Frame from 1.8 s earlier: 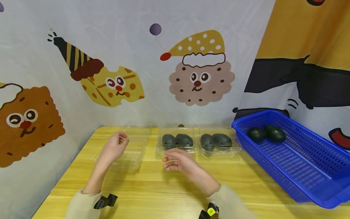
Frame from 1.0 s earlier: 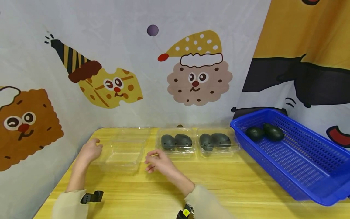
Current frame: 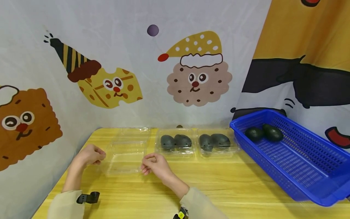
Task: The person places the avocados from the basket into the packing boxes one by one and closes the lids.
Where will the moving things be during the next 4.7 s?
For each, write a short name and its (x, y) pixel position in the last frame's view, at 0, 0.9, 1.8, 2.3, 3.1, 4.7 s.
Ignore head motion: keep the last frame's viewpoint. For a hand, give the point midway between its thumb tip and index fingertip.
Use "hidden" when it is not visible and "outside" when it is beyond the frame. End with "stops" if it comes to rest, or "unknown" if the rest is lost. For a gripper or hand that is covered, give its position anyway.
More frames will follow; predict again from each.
clear plastic clamshell box: (127, 151) (130, 161) (129, 178) (131, 187) (136, 192) (174, 190)
left hand: (104, 157) (105, 169) (102, 189) (99, 200) (98, 210) (147, 208)
right hand: (143, 160) (147, 172) (148, 193) (150, 205) (156, 217) (203, 216)

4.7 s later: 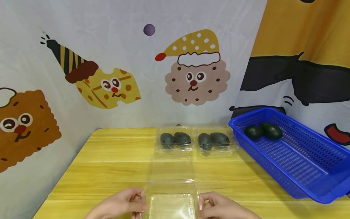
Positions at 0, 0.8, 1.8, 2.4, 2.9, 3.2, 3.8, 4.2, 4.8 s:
clear plastic clamshell box: (172, 190) (187, 188) (189, 187) (189, 185) (189, 185) (189, 184) stops
left hand: (145, 208) (164, 207) (166, 207) (167, 205) (167, 205) (167, 204) (167, 203) stops
right hand: (202, 215) (221, 210) (239, 185) (251, 161) (260, 132) (265, 122) (265, 114) (262, 114) (255, 122)

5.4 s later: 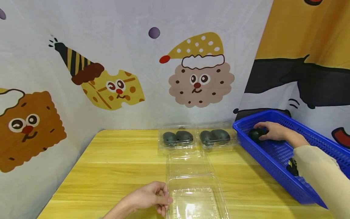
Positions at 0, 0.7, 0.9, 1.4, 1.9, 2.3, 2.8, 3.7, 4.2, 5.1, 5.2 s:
dark green avocado: (257, 135) (255, 136) (255, 137) (256, 135) (260, 130) (261, 124) (257, 117) (241, 122) (231, 136) (206, 173) (204, 176)
right hand: (258, 134) (254, 138) (252, 139) (256, 136) (260, 130) (261, 124) (257, 116) (241, 122) (229, 136) (203, 172) (201, 176)

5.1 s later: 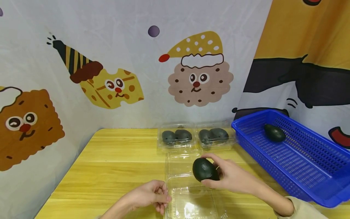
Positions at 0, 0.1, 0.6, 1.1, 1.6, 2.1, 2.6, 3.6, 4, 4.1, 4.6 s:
dark green avocado: (205, 171) (204, 175) (197, 190) (188, 197) (182, 198) (181, 200) (181, 200) (194, 192) stops
right hand: (203, 171) (200, 174) (193, 191) (187, 198) (183, 197) (183, 197) (187, 197) (196, 183) (201, 165) (204, 159) (220, 135)

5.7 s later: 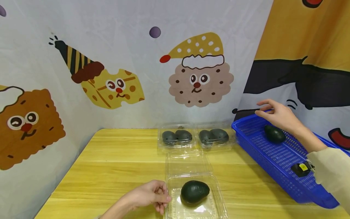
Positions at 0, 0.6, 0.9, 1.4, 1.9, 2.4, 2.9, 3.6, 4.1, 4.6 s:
dark green avocado: (275, 134) (275, 134) (275, 134) (275, 134) (275, 133) (277, 138) (277, 140) (277, 131) (278, 121) (272, 117)
right hand: (259, 108) (271, 111) (272, 117) (273, 126) (274, 131) (276, 137) (276, 138) (279, 127) (283, 118) (273, 115)

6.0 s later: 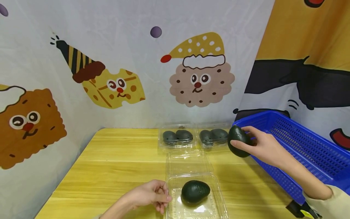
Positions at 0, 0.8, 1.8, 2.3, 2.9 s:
dark green avocado: (240, 141) (217, 169) (206, 191) (201, 195) (200, 197)
right hand: (238, 137) (213, 166) (200, 191) (197, 195) (198, 197)

